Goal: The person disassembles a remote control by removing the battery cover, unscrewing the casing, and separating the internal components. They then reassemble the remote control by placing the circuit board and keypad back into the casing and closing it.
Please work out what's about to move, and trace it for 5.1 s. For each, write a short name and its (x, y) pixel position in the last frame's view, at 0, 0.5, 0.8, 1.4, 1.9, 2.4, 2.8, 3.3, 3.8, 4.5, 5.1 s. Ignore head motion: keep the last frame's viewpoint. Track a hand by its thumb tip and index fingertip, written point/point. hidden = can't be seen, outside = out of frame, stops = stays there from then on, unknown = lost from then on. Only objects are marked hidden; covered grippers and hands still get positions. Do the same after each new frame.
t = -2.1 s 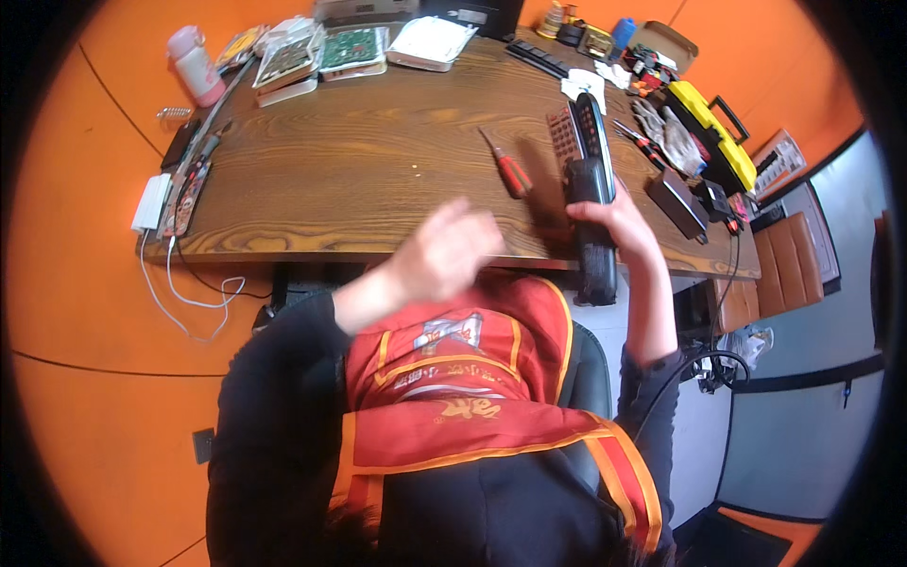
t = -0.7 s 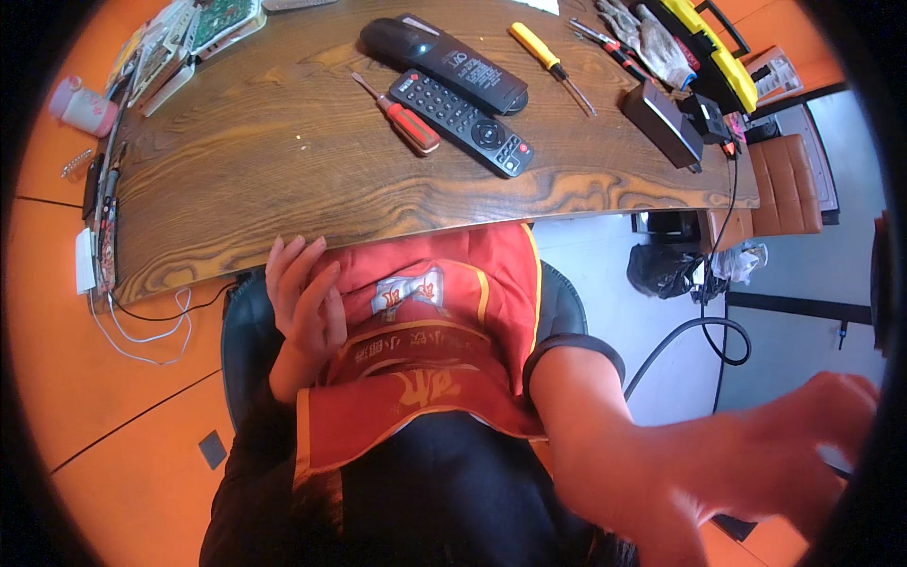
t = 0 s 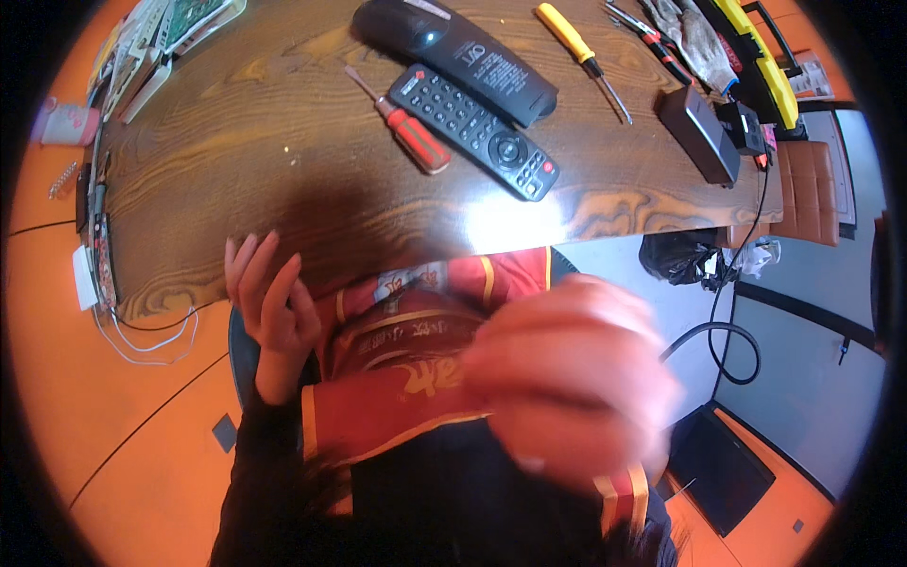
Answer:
large black remote with silver keypad: (456, 57) (456, 57) (456, 57) (456, 57) (468, 25) (496, 12) (519, 31) (540, 7) outside outside outside
left hand: (284, 274)/(295, 255) (293, 257)/(305, 231) (233, 304)/(231, 281) (258, 335)/(238, 327) (263, 332)/(241, 327) (261, 320)/(240, 314) (264, 315)/(244, 305) (265, 352)/(251, 348) (220, 341)/(214, 332) (369, 214)/(365, 202) (376, 218)/(365, 202)
right hand: (501, 386)/(508, 381) (524, 208)/(564, 161) (557, 213)/(586, 178) (533, 182)/(547, 137) (575, 32)/(539, 55) (611, 34)/(573, 42) (627, 53)/(592, 56) (639, 54)/(614, 51) (639, 25)/(616, 21) (631, 33)/(624, 33) (628, 32)/(614, 23)

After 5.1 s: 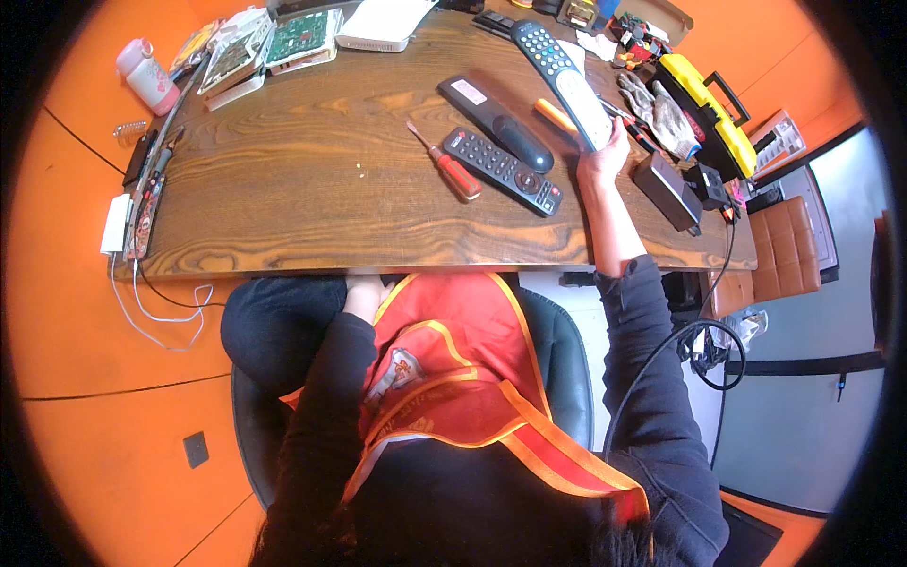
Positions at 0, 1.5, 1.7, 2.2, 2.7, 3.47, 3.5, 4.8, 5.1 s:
large black remote with silver keypad: (564, 85) (560, 89) (557, 103) (532, 103) (538, 100) (540, 105) (541, 105) (617, 100) (614, 99)
left hand: (392, 274)/(384, 260) (271, 382)/(270, 330) (385, 251)/(393, 225) (377, 253)/(390, 224) (396, 256)/(411, 222) (412, 196)/(429, 169) (412, 194)/(429, 167) (485, 208)/(507, 168) (486, 206)/(510, 168)
right hand: (608, 116)/(599, 110) (614, 134)/(615, 124) (613, 133)/(610, 128) (605, 118)/(582, 130) (616, 112)/(592, 120) (616, 121)/(589, 127) (615, 121)/(588, 127) (661, 152)/(644, 143) (660, 150)/(643, 141)

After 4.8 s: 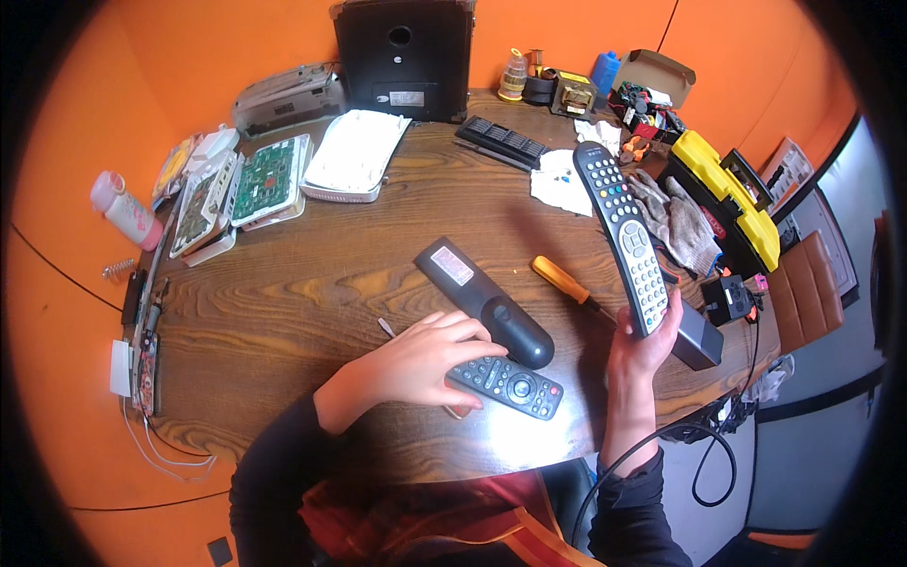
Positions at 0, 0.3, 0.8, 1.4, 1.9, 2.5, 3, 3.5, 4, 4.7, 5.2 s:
large black remote with silver keypad: (628, 235) (624, 234) (578, 240) (587, 238) (590, 235) (597, 233) (574, 241) (552, 243) (476, 321) (333, 213) (375, 257)
small black remote with red buttons: (496, 380) (500, 376) (335, 224) (337, 255) (331, 260) stops
red-handled screwdriver: (448, 403) (448, 403) (448, 403) (448, 403) (448, 403) (448, 403) (450, 340) (388, 301) (356, 303) (418, 292) (484, 280)
black battery cover: hidden hidden hidden hidden hidden hidden hidden hidden hidden (356, 280) (396, 333)
left hand: (475, 408)/(500, 354) (478, 398)/(505, 351) (309, 227)/(352, 223) (349, 260)/(325, 228) (508, 269)/(508, 259) (454, 446)/(439, 440) (474, 391)/(470, 349) (411, 331)/(401, 304) (435, 345)/(431, 301) (274, 255)/(343, 236) (346, 282)/(385, 259)
right hand: (678, 291)/(659, 283) (677, 289)/(658, 282) (637, 273)/(615, 276) (647, 276)/(623, 273) (655, 278)/(628, 273) (655, 280)/(629, 276) (649, 276)/(621, 276) (634, 279)/(602, 278) (593, 286)/(535, 299) (414, 326)/(391, 312) (557, 266)/(589, 230)

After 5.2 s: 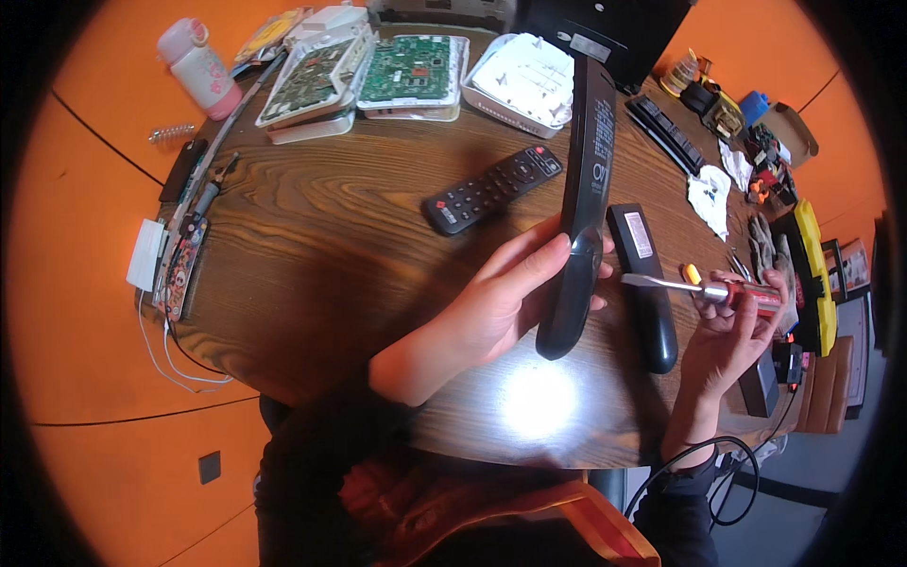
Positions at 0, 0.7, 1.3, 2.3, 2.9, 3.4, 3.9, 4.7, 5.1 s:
large black remote with silver keypad: (581, 210) (553, 276) (552, 346) (536, 351) (536, 347) (537, 347) (526, 362) stops
red-handled screwdriver: (720, 292) (689, 296) (676, 286) (617, 365) (598, 370) (584, 374) (646, 363) (585, 326) (621, 315)
black battery cover: (567, 301) (525, 326) hidden (515, 297) (517, 296) (519, 289) (509, 297) (489, 284) (478, 258)
left hand: (558, 230)/(590, 217) (544, 239)/(567, 275) (529, 362)/(533, 337) (584, 444)/(564, 408) (589, 437)/(586, 391) (593, 435)/(590, 383) (564, 416)/(577, 371) (494, 326)/(519, 280) (466, 280)/(503, 231)
right hand: (747, 296)/(769, 274) (700, 320)/(757, 277) (702, 272)/(727, 235) (629, 365)/(647, 353) (630, 359)/(653, 358) (618, 339)/(633, 350) (676, 351)/(686, 347) (633, 331)/(622, 317) (674, 329)/(664, 311)

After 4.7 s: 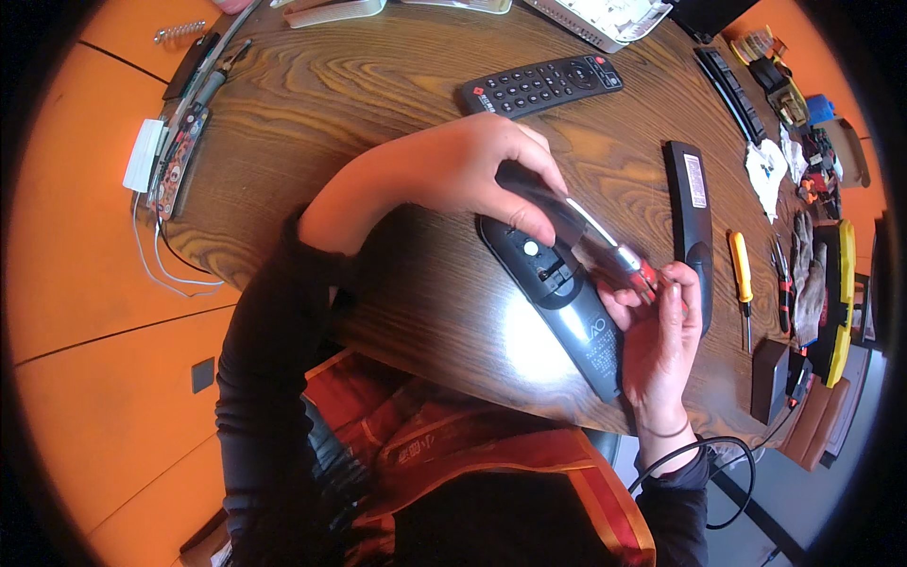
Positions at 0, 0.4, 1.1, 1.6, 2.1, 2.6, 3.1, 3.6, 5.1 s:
large black remote with silver keypad: (560, 295) (560, 295) (558, 297) (591, 224) (592, 217) (603, 219) (642, 195) (638, 153) (273, 315)
red-handled screwdriver: (632, 266) (679, 265) (699, 251) (751, 257) (740, 253) (773, 277) (793, 300) (779, 287) (580, 423)
black battery cover: (527, 191) (519, 159) (507, 134) stops
left hand: (523, 244)/(559, 196) (498, 185)/(550, 136) (508, 293)/(570, 259) (539, 248)/(569, 186) (540, 248)/(552, 203) (544, 248)/(550, 204) (631, 250)/(637, 210) (593, 155)/(614, 148) (299, 281)/(320, 212)
right hand: (677, 286)/(667, 268) (720, 299)/(712, 275) (737, 294)/(729, 270) (772, 315)/(771, 283) (750, 317)/(765, 283) (778, 333)/(789, 301) (788, 350)/(804, 320) (787, 350)/(793, 309) (613, 473)/(625, 413)

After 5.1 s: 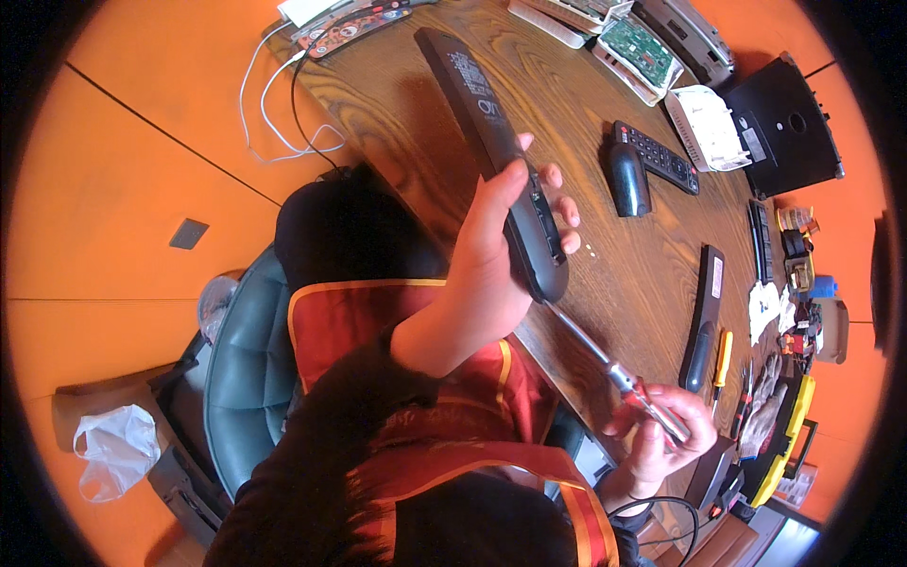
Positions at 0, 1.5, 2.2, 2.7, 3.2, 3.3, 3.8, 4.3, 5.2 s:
large black remote with silver keypad: (499, 159) (490, 183) (548, 196) (553, 197) (536, 213) (515, 200) (520, 205) (531, 198) (508, 190)
red-handled screwdriver: (626, 383) (623, 363) (618, 375) (623, 375) (659, 369) (693, 388) (643, 349) (650, 351) (601, 333)
left hand: (508, 159)/(524, 134) (525, 185)/(528, 176) (586, 206)/(580, 195) (599, 234)/(588, 190) (581, 241)/(571, 203) (563, 216)/(545, 184) (583, 249)/(552, 196) (595, 269)/(565, 200) (587, 230)/(540, 187)
right hand: (650, 425)/(657, 388) (645, 391)/(642, 358) (608, 395)/(628, 354) (623, 396)/(624, 371) (654, 394)/(670, 361) (681, 399)/(692, 374) (641, 372)/(655, 338) (661, 377)/(666, 345) (591, 355)/(616, 326)

